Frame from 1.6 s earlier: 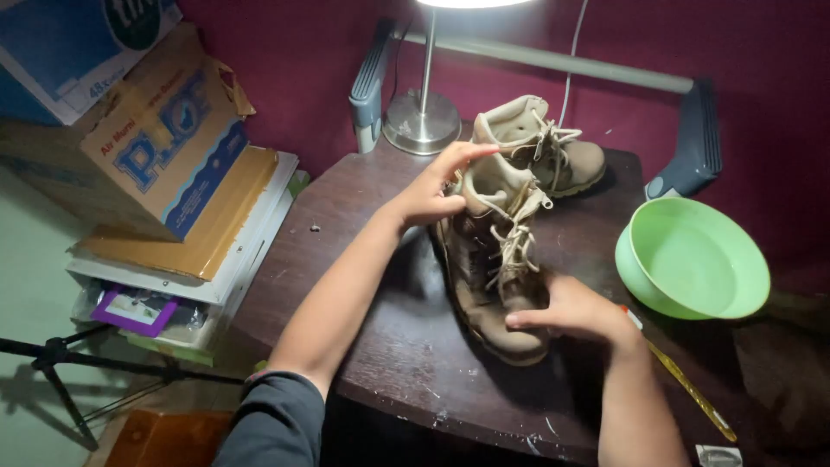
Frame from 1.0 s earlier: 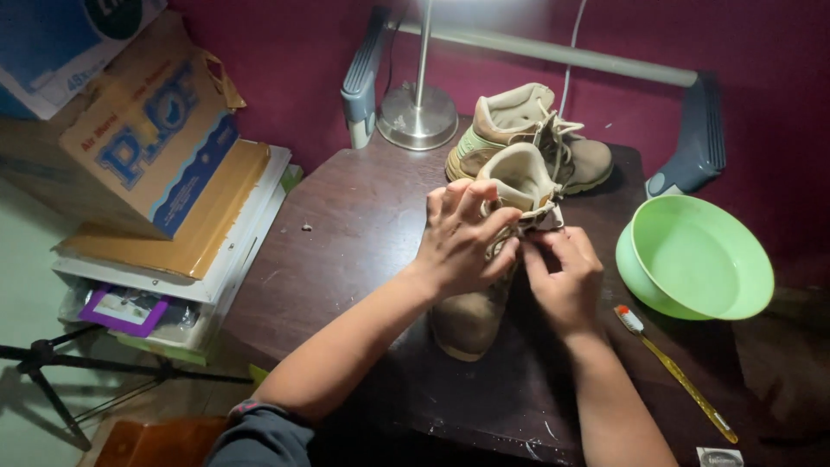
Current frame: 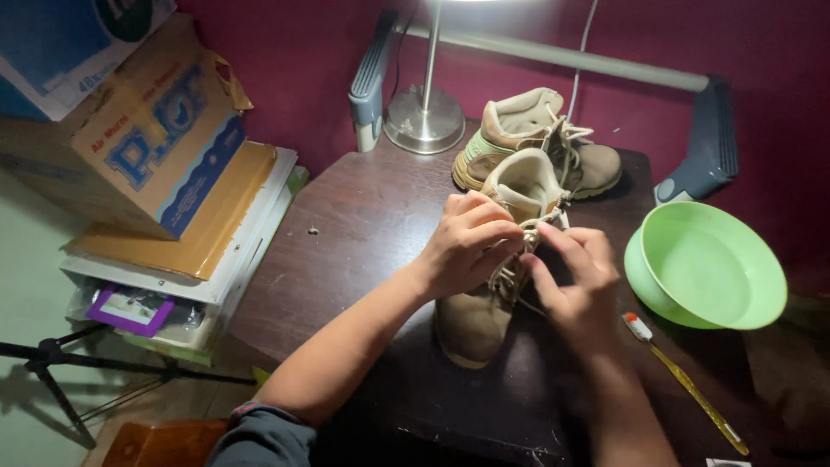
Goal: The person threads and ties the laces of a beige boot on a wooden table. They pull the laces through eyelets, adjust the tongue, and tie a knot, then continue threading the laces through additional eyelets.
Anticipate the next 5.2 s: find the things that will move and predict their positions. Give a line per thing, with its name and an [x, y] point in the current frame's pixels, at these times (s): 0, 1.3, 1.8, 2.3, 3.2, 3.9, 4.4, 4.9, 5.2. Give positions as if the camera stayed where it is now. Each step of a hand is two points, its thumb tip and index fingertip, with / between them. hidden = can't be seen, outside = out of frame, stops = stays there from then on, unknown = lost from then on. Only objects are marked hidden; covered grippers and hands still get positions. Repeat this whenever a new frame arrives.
beige shoelace: [529, 240] [530, 263] [518, 270] [510, 249] [503, 244] [522, 238] [519, 229] [481, 234] [495, 276]
left hand: [518, 242]/[519, 241] [529, 255]/[529, 248] [484, 274]/[456, 264] [469, 228]/[461, 220] [412, 193]/[408, 187] [518, 237]/[515, 236] [524, 227]/[508, 215] [415, 224]/[408, 220] [539, 230]/[538, 218]
right hand: [529, 255]/[541, 223] [538, 263]/[530, 251] [551, 278]/[565, 272] [552, 276]/[557, 270] [557, 257]/[579, 286] [539, 231]/[536, 213] [547, 233]/[547, 224] [552, 234]/[553, 224] [553, 235]/[553, 224]

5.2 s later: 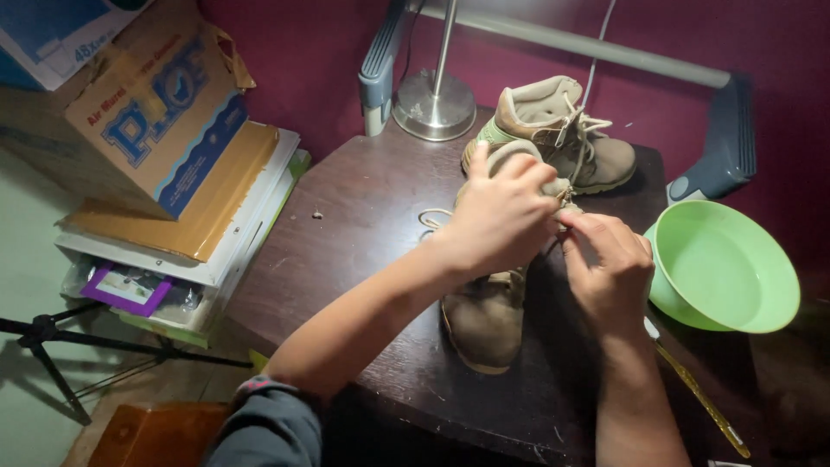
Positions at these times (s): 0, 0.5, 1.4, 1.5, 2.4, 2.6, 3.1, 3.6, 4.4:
beige shoelace: [499, 270] [494, 236] [495, 261] [496, 261] [514, 251] [501, 260] [508, 255] [510, 254] [499, 259]
left hand: [547, 224]/[546, 212] [455, 242]/[443, 243] [500, 214]/[502, 206] [499, 217]/[502, 204] [492, 215]/[493, 202] [498, 216]/[498, 201] [496, 220]/[494, 207] [501, 227]/[503, 201] [480, 212]/[502, 196]
right hand: [561, 230]/[562, 219] [563, 233]/[564, 220] [501, 217]/[503, 208] [506, 222]/[506, 218] [558, 273]/[563, 258] [504, 223]/[508, 203] [532, 254]/[539, 265] [574, 237]/[581, 241] [511, 214]/[513, 212]

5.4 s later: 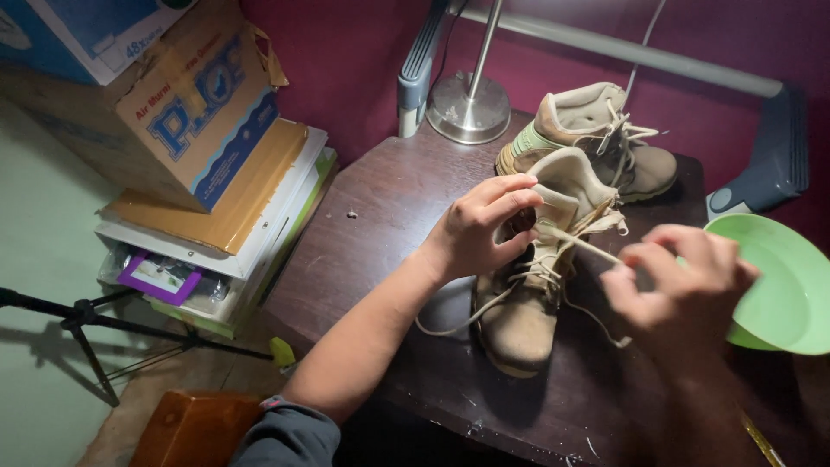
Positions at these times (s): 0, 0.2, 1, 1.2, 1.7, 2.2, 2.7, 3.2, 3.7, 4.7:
beige shoelace: [555, 263] [564, 285] [529, 270] [542, 272] [457, 248] [538, 265] [530, 269] [455, 261] [475, 270] [470, 270]
left hand: [534, 228]/[537, 205] [532, 231]/[546, 194] [520, 238]/[544, 237] [539, 254]/[541, 246] [542, 261]/[543, 264] [518, 258]/[514, 253] [502, 269]/[507, 267] [552, 255]/[553, 258] [407, 253]/[401, 254] [409, 270]/[417, 269]
right hand: [625, 266]/[624, 265] [672, 290]/[670, 281] [539, 277]/[544, 259] [555, 269]/[554, 255] [570, 250]/[567, 237] [569, 249]/[572, 246] [574, 248]/[578, 247] stops

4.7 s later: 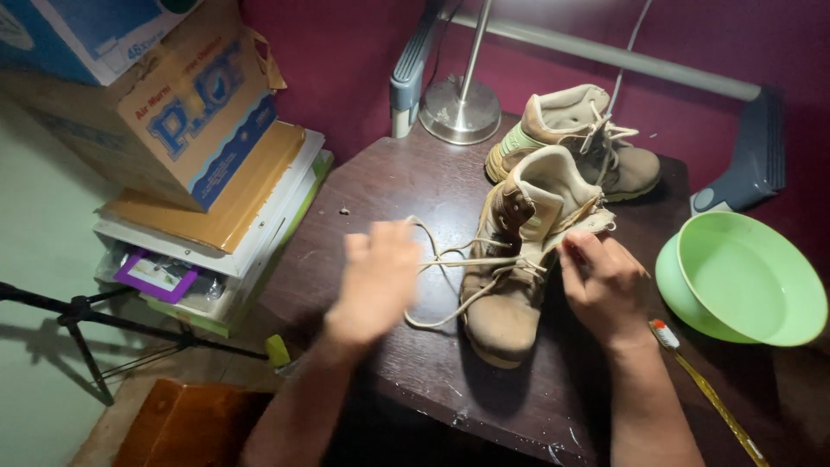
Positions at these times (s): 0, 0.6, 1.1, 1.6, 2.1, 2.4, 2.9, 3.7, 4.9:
beige shoelace: [460, 265] [414, 254] [527, 273] [534, 273] [410, 252] [519, 276] [505, 273] [518, 276] [511, 276]
left hand: [401, 264]/[409, 264] [546, 244]/[554, 199] [522, 234]/[541, 198] [517, 234]/[530, 199] [517, 235]/[536, 204] [522, 234]/[540, 201] [484, 270]/[480, 266] [522, 243]/[539, 204] [515, 242]/[532, 205]
right hand: [561, 246]/[567, 246] [529, 269]/[545, 271] [561, 280]/[562, 269] [574, 306]/[582, 309] [523, 265]/[529, 260] [547, 272]/[547, 269] [543, 264]/[540, 262] [540, 269]/[541, 270] [537, 269]/[538, 265]

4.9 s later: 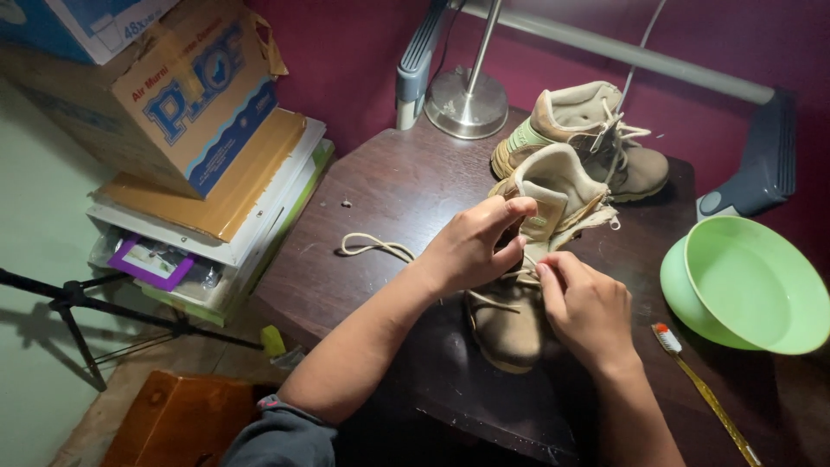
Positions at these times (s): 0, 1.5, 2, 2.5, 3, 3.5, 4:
beige shoelace: [519, 276] [536, 270] [531, 270] [535, 278] [540, 281] [541, 279] [532, 273]
left hand: [522, 241]/[542, 204] [517, 242]/[530, 211] [520, 238]/[537, 202] [522, 246]/[553, 221] [526, 271]/[521, 275] [527, 261]/[522, 268] [514, 276]/[506, 264]
right hand: [543, 269]/[544, 264] [571, 276]/[574, 243] [552, 272]/[557, 270] [612, 271]/[616, 244] [558, 260]/[553, 245] [560, 257]/[556, 250] [570, 259]/[568, 254]

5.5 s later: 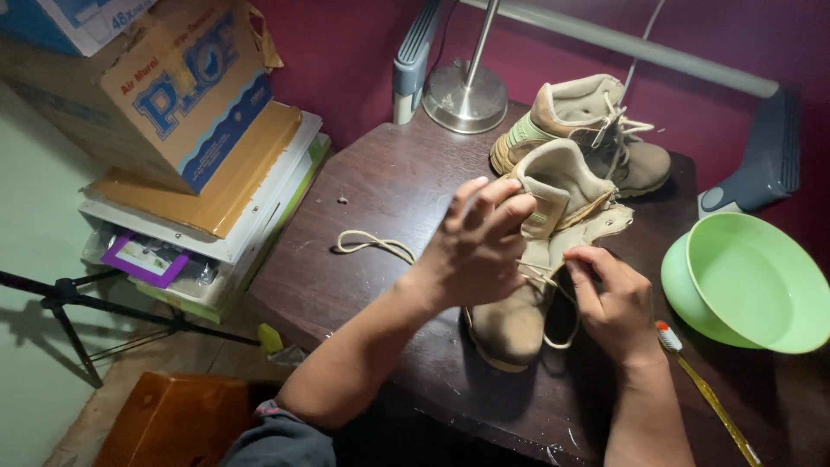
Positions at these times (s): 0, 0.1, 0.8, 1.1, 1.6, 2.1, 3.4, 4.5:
beige shoelace: [533, 271] [531, 270] [550, 281] [545, 282] [537, 310] [536, 306] [544, 294] [537, 275]
left hand: [507, 260]/[503, 252] [501, 262]/[498, 255] [552, 257]/[544, 262] [540, 263]/[539, 258] [543, 270]/[545, 251] [545, 269]/[547, 250] [536, 273]/[535, 257] [526, 260]/[521, 264]
right hand: [569, 259]/[566, 254] [567, 259]/[564, 254] [569, 258]/[567, 253] [567, 262]/[563, 257] [545, 290]/[560, 263] [547, 300]/[546, 291] [553, 268]/[542, 248] [557, 272]/[551, 261]

